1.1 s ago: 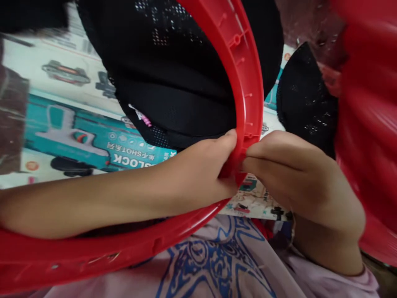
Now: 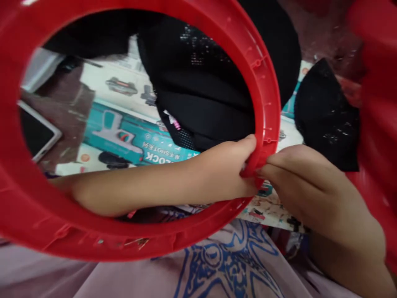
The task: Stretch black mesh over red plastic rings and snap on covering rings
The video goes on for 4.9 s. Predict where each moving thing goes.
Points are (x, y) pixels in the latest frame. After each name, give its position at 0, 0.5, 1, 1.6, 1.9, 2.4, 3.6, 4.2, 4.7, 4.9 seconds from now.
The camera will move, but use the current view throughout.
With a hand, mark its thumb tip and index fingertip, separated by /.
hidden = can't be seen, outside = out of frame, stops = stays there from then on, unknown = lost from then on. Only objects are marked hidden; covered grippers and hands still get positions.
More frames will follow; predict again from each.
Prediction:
red plastic ring: (257, 65) (264, 64) (253, 68) outside outside outside outside outside outside outside
thin copper wire string: hidden (302, 227) (318, 214) (298, 203) (339, 220) (319, 219) (344, 230) (344, 230) (345, 231) (342, 225)
left hand: (257, 185)/(277, 159) (254, 184)/(273, 159) (259, 178)/(269, 160) (252, 192)/(266, 130) (250, 195)/(268, 137) (275, 200)/(274, 152) (267, 190)/(277, 164) (252, 197)/(257, 168) (253, 200)/(257, 174) (254, 204)/(259, 176)
right hand: (269, 175)/(269, 186) (273, 167)/(286, 191) (277, 162)/(281, 182) (275, 165)/(273, 175) (277, 172)/(274, 175) (273, 164)/(277, 174) (273, 170)/(270, 176) (285, 181)/(276, 183) (282, 172)/(271, 177) (273, 170)/(267, 171)

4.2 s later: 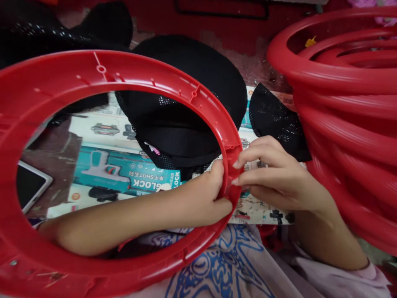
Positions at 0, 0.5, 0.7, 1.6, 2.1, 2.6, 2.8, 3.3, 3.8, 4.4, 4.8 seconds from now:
red plastic ring: (118, 71) (110, 71) (114, 65) (122, 72) (137, 75) (146, 77) (144, 76) (138, 79) (144, 80) (142, 77) (142, 86)
thin copper wire string: (288, 210) (287, 211) (289, 207) (300, 189) (286, 180) (295, 178) (347, 188) (294, 224) (274, 230) (287, 230) (300, 220)
left hand: (230, 201)/(232, 175) (230, 204)/(233, 180) (232, 207)/(234, 182) (245, 211)/(241, 184) (242, 211)/(251, 182) (208, 262)/(242, 185) (220, 241)/(240, 171) (219, 223)/(232, 164) (217, 223)/(231, 166) (226, 226)/(238, 164) (243, 198)/(242, 178)
right hand: (245, 182)/(238, 185) (243, 175)/(236, 180) (238, 174)/(235, 176) (241, 169)/(244, 175) (241, 169)/(245, 175) (250, 169)/(249, 175) (277, 185)/(279, 188) (242, 189)/(241, 200) (240, 187)/(246, 198) (239, 183)/(241, 195) (233, 183)/(241, 184)

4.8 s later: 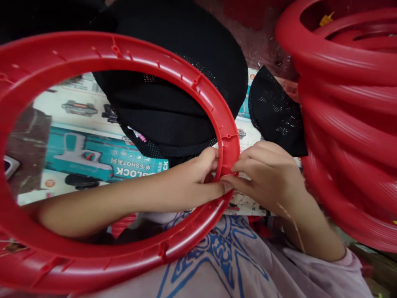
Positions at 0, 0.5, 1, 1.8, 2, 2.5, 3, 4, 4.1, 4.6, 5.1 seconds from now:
red plastic ring: (115, 52) (125, 53) (129, 51) (119, 50) (118, 41) (122, 46) (128, 45) (121, 46) (123, 49) (127, 50) (116, 55)
thin copper wire string: (288, 215) (266, 211) (270, 211) (297, 180) (303, 176) (281, 173) (277, 166) (291, 188) (292, 189) (288, 196) (276, 202)
left hand: (233, 191)/(234, 170) (235, 210)/(238, 180) (218, 204)/(237, 182) (220, 189)/(221, 178) (218, 199)/(218, 188) (222, 210)/(221, 194) (238, 187)/(236, 170) (228, 208)/(227, 188) (229, 209)/(231, 186) (225, 208)/(231, 184) (224, 206)/(228, 185)
right hand: (224, 176)/(233, 177) (234, 175)/(232, 185) (243, 172)/(235, 183) (237, 168)/(235, 176) (233, 166)/(232, 171) (229, 169)/(233, 170) (234, 163)/(231, 170) (237, 172)/(235, 179) (236, 174)/(234, 180) (234, 177)/(227, 183) (238, 173)/(234, 181)

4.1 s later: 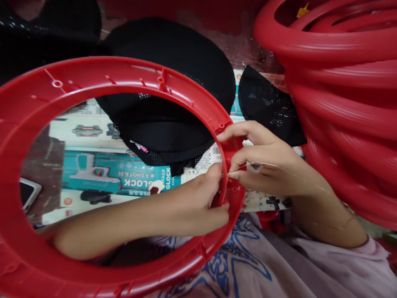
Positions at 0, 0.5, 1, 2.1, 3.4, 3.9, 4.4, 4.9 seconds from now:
red plastic ring: (118, 75) (121, 75) (113, 81) (141, 93) (127, 88) (128, 88) (107, 90) (116, 89)
thin copper wire string: (292, 178) (289, 186) (278, 193) (269, 210) (269, 200) (290, 203) (276, 215) (277, 224)
left hand: (233, 206)/(233, 184) (230, 206)/(234, 182) (229, 204)/(231, 184) (223, 205)/(226, 191) (222, 201)/(228, 184) (226, 198)/(229, 182) (226, 202)/(223, 184) (228, 199)/(228, 184)
right hand: (235, 171)/(233, 176) (233, 174)/(227, 181) (237, 170)/(234, 178) (229, 165)/(229, 173) (230, 168)/(225, 178) (231, 180)/(235, 183) (239, 183)/(241, 194) unknown

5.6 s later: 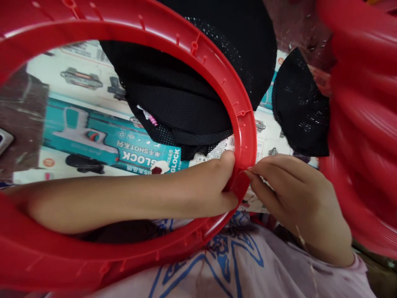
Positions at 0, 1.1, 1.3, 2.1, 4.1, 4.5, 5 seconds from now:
red plastic ring: (124, 21) (121, 18) (115, 20) (129, 21) (179, 33) (149, 8) (139, 2)
thin copper wire string: (299, 233) (299, 232) (296, 230) (311, 198) (280, 211) (302, 204) (338, 225)
left hand: (233, 193)/(234, 177) (235, 194)/(238, 179) (234, 194)/(237, 178) (232, 192)/(235, 177) (230, 193)/(234, 174) (233, 196)/(234, 176) (239, 202)/(237, 183)
right hand: (256, 177)/(251, 184) (253, 179)/(248, 176) (258, 180)/(247, 178) (251, 161)/(249, 166) (243, 158)/(255, 174) (253, 152)/(247, 158) (251, 148)/(244, 152)

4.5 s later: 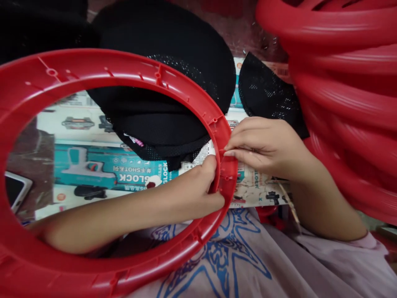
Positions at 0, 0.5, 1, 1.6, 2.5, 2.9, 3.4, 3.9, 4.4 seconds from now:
red plastic ring: (112, 68) (104, 67) (104, 65) (102, 64) (122, 53) (116, 58) (112, 55) (121, 58) (125, 61)
thin copper wire string: (282, 189) (317, 202) (298, 171) (292, 133) (315, 123) (304, 146) (283, 161) (291, 179) (277, 185)
left hand: (223, 195)/(223, 176) (229, 200)/(226, 183) (243, 186)/(240, 167) (225, 184)/(230, 164) (241, 168)/(238, 155) (229, 177)/(233, 154) (226, 211)/(239, 191) (231, 206)/(238, 186) (228, 183)/(234, 159)
right hand: (227, 151)/(225, 158) (225, 148)/(222, 153) (230, 148)/(221, 150) (232, 149)/(225, 153) (233, 153)/(234, 160) (232, 153)/(226, 158) (237, 153)/(234, 164) (235, 152)/(231, 159) (232, 157)/(228, 165)

